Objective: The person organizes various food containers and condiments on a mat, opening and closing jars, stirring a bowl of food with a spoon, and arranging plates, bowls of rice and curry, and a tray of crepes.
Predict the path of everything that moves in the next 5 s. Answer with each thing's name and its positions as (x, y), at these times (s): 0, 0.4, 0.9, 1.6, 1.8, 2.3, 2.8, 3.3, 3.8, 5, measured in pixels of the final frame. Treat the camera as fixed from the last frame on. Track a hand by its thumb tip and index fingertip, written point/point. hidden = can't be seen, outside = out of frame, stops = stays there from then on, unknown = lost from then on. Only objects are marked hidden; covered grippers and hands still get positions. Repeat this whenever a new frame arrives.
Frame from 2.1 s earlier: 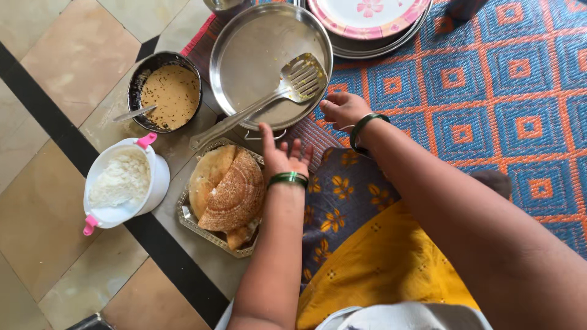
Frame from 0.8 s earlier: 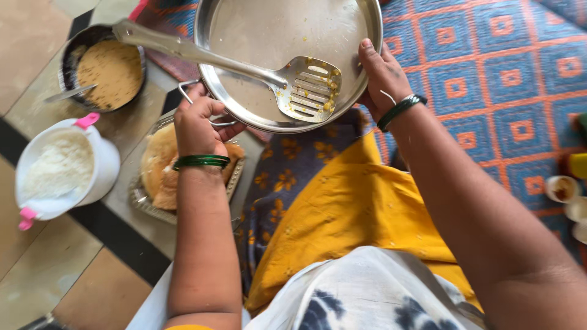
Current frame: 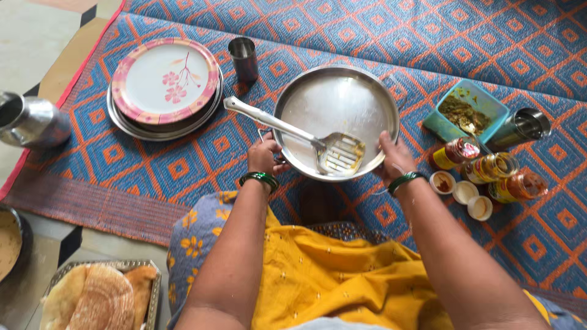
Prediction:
steel pan with plate lid and spatula on top: (336, 124) (331, 127) (330, 126) (328, 125) (330, 127) (323, 132) (325, 135) (342, 127) (406, 72) (410, 55)
left hand: (276, 147)/(281, 131) (273, 145)/(278, 131) (274, 140)/(278, 132) (270, 129)/(274, 132) (267, 129)/(264, 131) (270, 133)/(262, 126) (269, 144)/(270, 139) (290, 136)/(291, 117) (358, 72)/(361, 63) (359, 48)/(347, 53)
right hand: (385, 134)/(383, 134) (371, 147)/(367, 147) (328, 129)/(331, 119) (362, 88)/(368, 78) (377, 95)/(373, 89) (375, 103)/(368, 95) (389, 113)/(387, 113) (408, 113)/(406, 112) (473, 67)/(471, 65) (473, 69)/(474, 65)

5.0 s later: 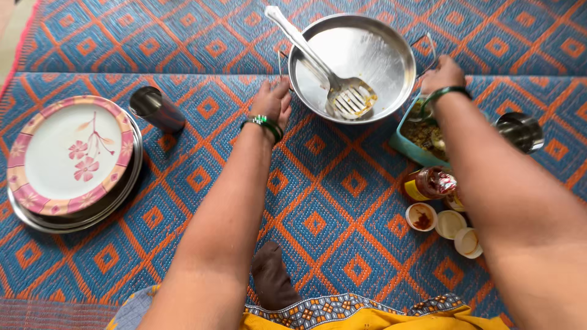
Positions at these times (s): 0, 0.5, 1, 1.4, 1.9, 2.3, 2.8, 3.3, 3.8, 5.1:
steel pan with plate lid and spatula on top: (352, 69) (337, 73) stops
silver tray of crepes: outside outside outside outside outside outside outside (143, 252) (260, 170) (258, 143)
left hand: (286, 76)/(279, 79) (162, 202)/(154, 201) (149, 214)/(156, 212) outside outside outside outside (45, 281)/(46, 272) (200, 189)/(191, 166) (211, 189)/(213, 179)
right hand: (433, 67)/(433, 61) (381, 177)/(373, 173) (295, 220)/(302, 216) (152, 257)/(161, 249) outside outside outside (205, 243)/(198, 240) (315, 186)/(311, 163) (331, 161)/(330, 154)

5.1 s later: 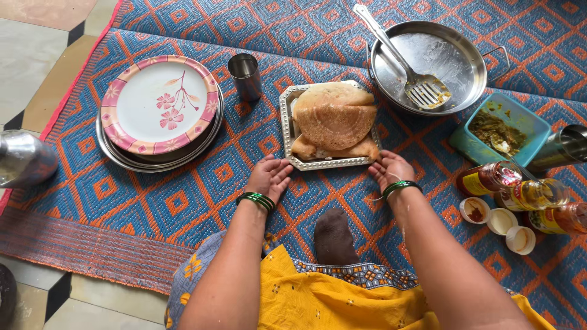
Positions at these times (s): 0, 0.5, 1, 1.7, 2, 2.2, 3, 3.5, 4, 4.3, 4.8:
silver tray of crepes: (331, 125) (322, 108) stops
white rice container with pink clips: outside outside outside outside outside outside outside (146, 197) (280, 164) (280, 162) (285, 162)
left hand: (276, 161)/(274, 154) (279, 146)/(272, 140) (287, 151)/(272, 138) (261, 148)/(264, 161) (217, 197)/(206, 187) (122, 228)/(105, 220) outside (118, 234)/(113, 217) (255, 181)/(239, 155) (255, 178)/(244, 153) (229, 145)/(248, 148)
right hand: (384, 157)/(382, 151) (375, 142)/(378, 133) (375, 152)/(383, 136) (386, 178)/(375, 199) (267, 187)/(269, 207) (174, 227)/(169, 237) (157, 259)/(169, 259) (241, 166)/(242, 162) (340, 155)/(338, 151) (331, 159)/(331, 154) (262, 157)/(264, 131)

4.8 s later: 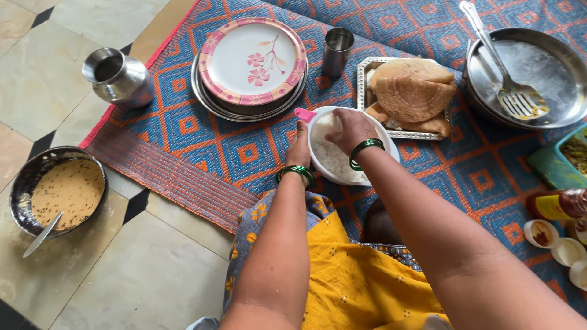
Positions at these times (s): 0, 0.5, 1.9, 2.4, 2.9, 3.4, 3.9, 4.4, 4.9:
white rice container with pink clips: (350, 147) (349, 143) (342, 134) (336, 123) (320, 110) (330, 101) stops
left hand: (299, 118)/(310, 127) (291, 116)/(315, 124) (312, 129)/(305, 128) (290, 125)/(294, 124) (275, 122)/(278, 124) (286, 118)/(288, 116) (295, 109)/(288, 104) (258, 115)/(259, 120) (93, 202)/(109, 205)
right hand: (326, 138)/(334, 112) (335, 155)/(328, 137) (366, 156)/(361, 146) (357, 152)/(360, 150) (331, 139)/(329, 142) (346, 127)/(340, 132) (354, 128)/(354, 134) (347, 134)/(351, 155) (206, 171)/(211, 187)

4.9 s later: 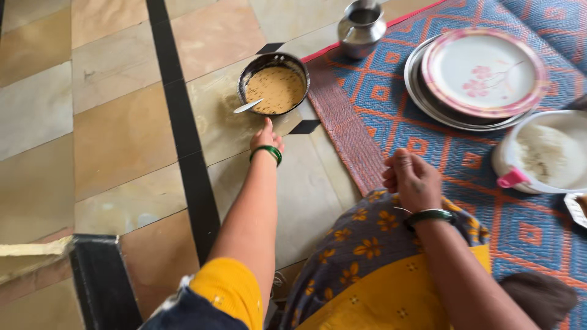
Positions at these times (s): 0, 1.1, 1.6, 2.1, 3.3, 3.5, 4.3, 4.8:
black bowl of curry with spoon: (273, 85) (321, 116) outside outside outside outside outside outside
left hand: (268, 118)/(271, 127) (287, 138)/(289, 134) (530, 230)/(529, 227) outside outside outside outside outside
right hand: (398, 148)/(383, 163) (473, 183)/(468, 185) outside outside outside outside outside outside

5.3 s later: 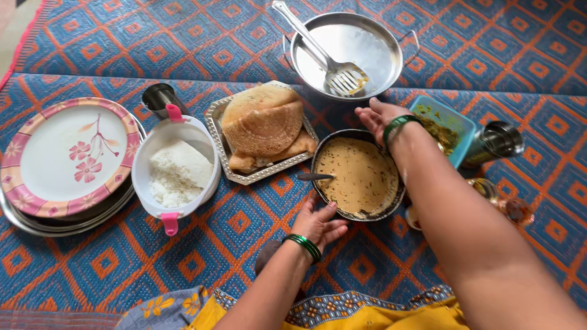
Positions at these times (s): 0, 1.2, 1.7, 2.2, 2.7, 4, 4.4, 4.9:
black bowl of curry with spoon: (358, 175) (370, 143) (374, 139) (385, 149) (406, 148) stops
teal square container of vegetables: (442, 128) (424, 103) (429, 94) (466, 98) stops
red pickle jar with foil top: (432, 182) (432, 182) (432, 182) (432, 182) (432, 182) (431, 175) (434, 148) (436, 139)
yellow pickle jar: (483, 191) (483, 191) (483, 191) (483, 191) (483, 191) (483, 191) (483, 191) (474, 182)
left hand: (335, 203)/(326, 196) (336, 166)/(329, 156) (342, 167)/(337, 158) (357, 173)/(351, 170) (411, 199)/(411, 203) (443, 197)/(437, 153) (444, 163)/(435, 135) (442, 174)/(428, 128)
right hand: (375, 100)/(374, 104) (435, 124)/(439, 121) (442, 119)/(447, 111) (576, 191)/(569, 185) (536, 171)/(543, 173) (502, 155)/(553, 138) (480, 189)/(514, 164) (465, 185)/(498, 150)

